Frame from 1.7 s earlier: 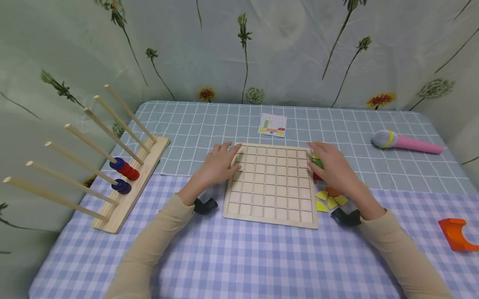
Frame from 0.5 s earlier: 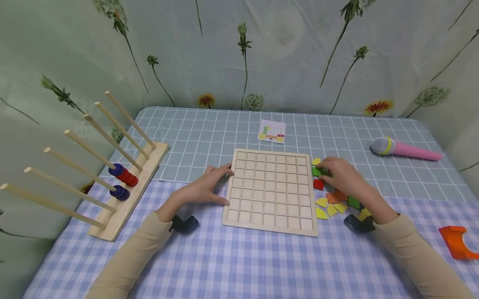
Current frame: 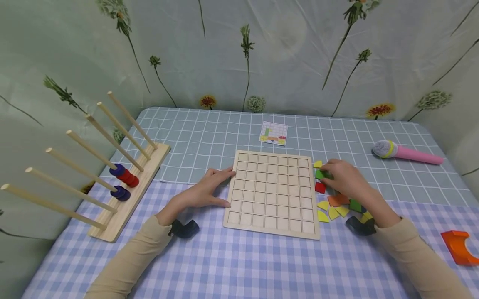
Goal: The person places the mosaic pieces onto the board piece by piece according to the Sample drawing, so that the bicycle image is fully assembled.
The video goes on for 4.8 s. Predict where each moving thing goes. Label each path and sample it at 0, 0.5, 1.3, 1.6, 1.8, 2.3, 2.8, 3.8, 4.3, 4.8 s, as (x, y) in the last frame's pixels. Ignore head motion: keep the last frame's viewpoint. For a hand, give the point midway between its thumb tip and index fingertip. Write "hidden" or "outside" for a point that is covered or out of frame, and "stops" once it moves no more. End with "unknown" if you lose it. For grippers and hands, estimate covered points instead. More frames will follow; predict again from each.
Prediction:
green square tile: (319, 174) (312, 172) (274, 177) (264, 177) (258, 176) (253, 175) stops
right hand: (320, 176) (312, 174) (272, 179) (261, 180) (256, 179) (250, 177) (269, 176) (323, 174) (329, 179) (330, 181)

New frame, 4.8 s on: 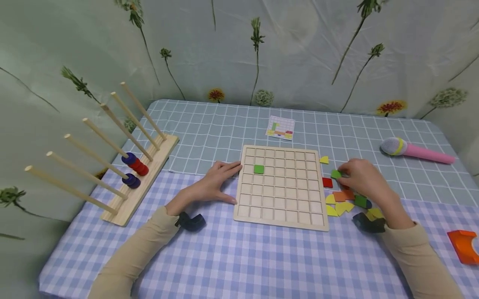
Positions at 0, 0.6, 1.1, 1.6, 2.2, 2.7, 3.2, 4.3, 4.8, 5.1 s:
green square tile: (336, 174) (313, 173) (286, 172) (266, 179) (260, 180) stops
green square tile: (361, 201) (361, 201) (361, 201) (361, 201) (361, 201) (361, 201) (361, 201) (360, 199) (352, 189) (329, 184)
right hand: (337, 177) (314, 176) (285, 175) (264, 181) (258, 181) (261, 181) (308, 194) (359, 202) (349, 194) (327, 186)

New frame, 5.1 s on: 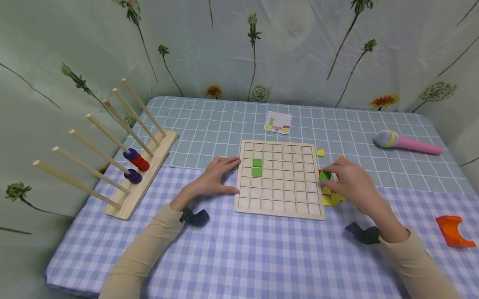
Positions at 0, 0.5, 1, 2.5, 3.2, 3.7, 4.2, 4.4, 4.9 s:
green square tile: (325, 176) (288, 178) (264, 181) (256, 181) stops
yellow quarter-circle tile: (320, 153) (320, 153) (320, 153) hidden (320, 154) (322, 155) (317, 155) (306, 157) (281, 160)
right hand: (323, 178) (285, 181) (260, 183) (299, 160) (320, 154) (320, 156) (314, 158) (303, 160) (279, 162)

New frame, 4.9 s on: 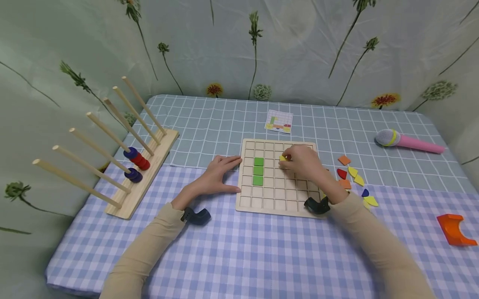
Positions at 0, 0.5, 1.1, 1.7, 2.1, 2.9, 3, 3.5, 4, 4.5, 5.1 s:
yellow quarter-circle tile: (283, 159) (274, 160) (269, 161) stops
yellow quarter-circle tile: (328, 189) (328, 189) (328, 189) (328, 189) (328, 189) (327, 188) (327, 187) (327, 186) (306, 185) (280, 184) (256, 188)
right hand: (280, 161) (271, 165) (265, 163) (277, 163) (306, 169) (325, 188) (326, 189) (327, 188) (307, 186) (278, 186) (255, 190)

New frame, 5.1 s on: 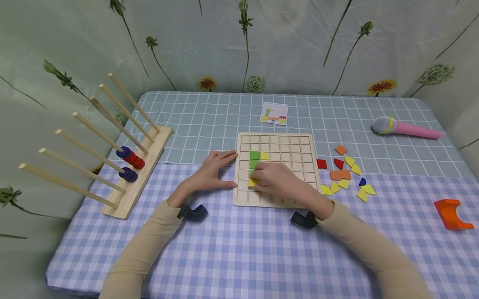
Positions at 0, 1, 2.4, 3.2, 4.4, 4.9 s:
yellow quarter-circle tile: (326, 190) (326, 190) hidden (326, 189) (293, 180) (266, 182)
right hand: (251, 185) (243, 188) (314, 185) (323, 194) (292, 179) (264, 181)

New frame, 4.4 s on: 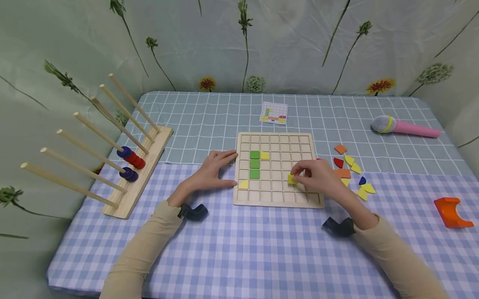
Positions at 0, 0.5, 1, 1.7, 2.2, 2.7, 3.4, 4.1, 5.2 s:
yellow quarter-circle tile: (293, 179) (266, 181) (256, 183) stops
yellow quarter-circle tile: (335, 187) (335, 187) (335, 187) (335, 187) (335, 187) (335, 187) (335, 187) (328, 183) (302, 187)
right hand: (292, 178) (264, 180) (253, 181) (253, 185) (266, 186) (307, 186) (337, 191) (328, 187) (303, 188)

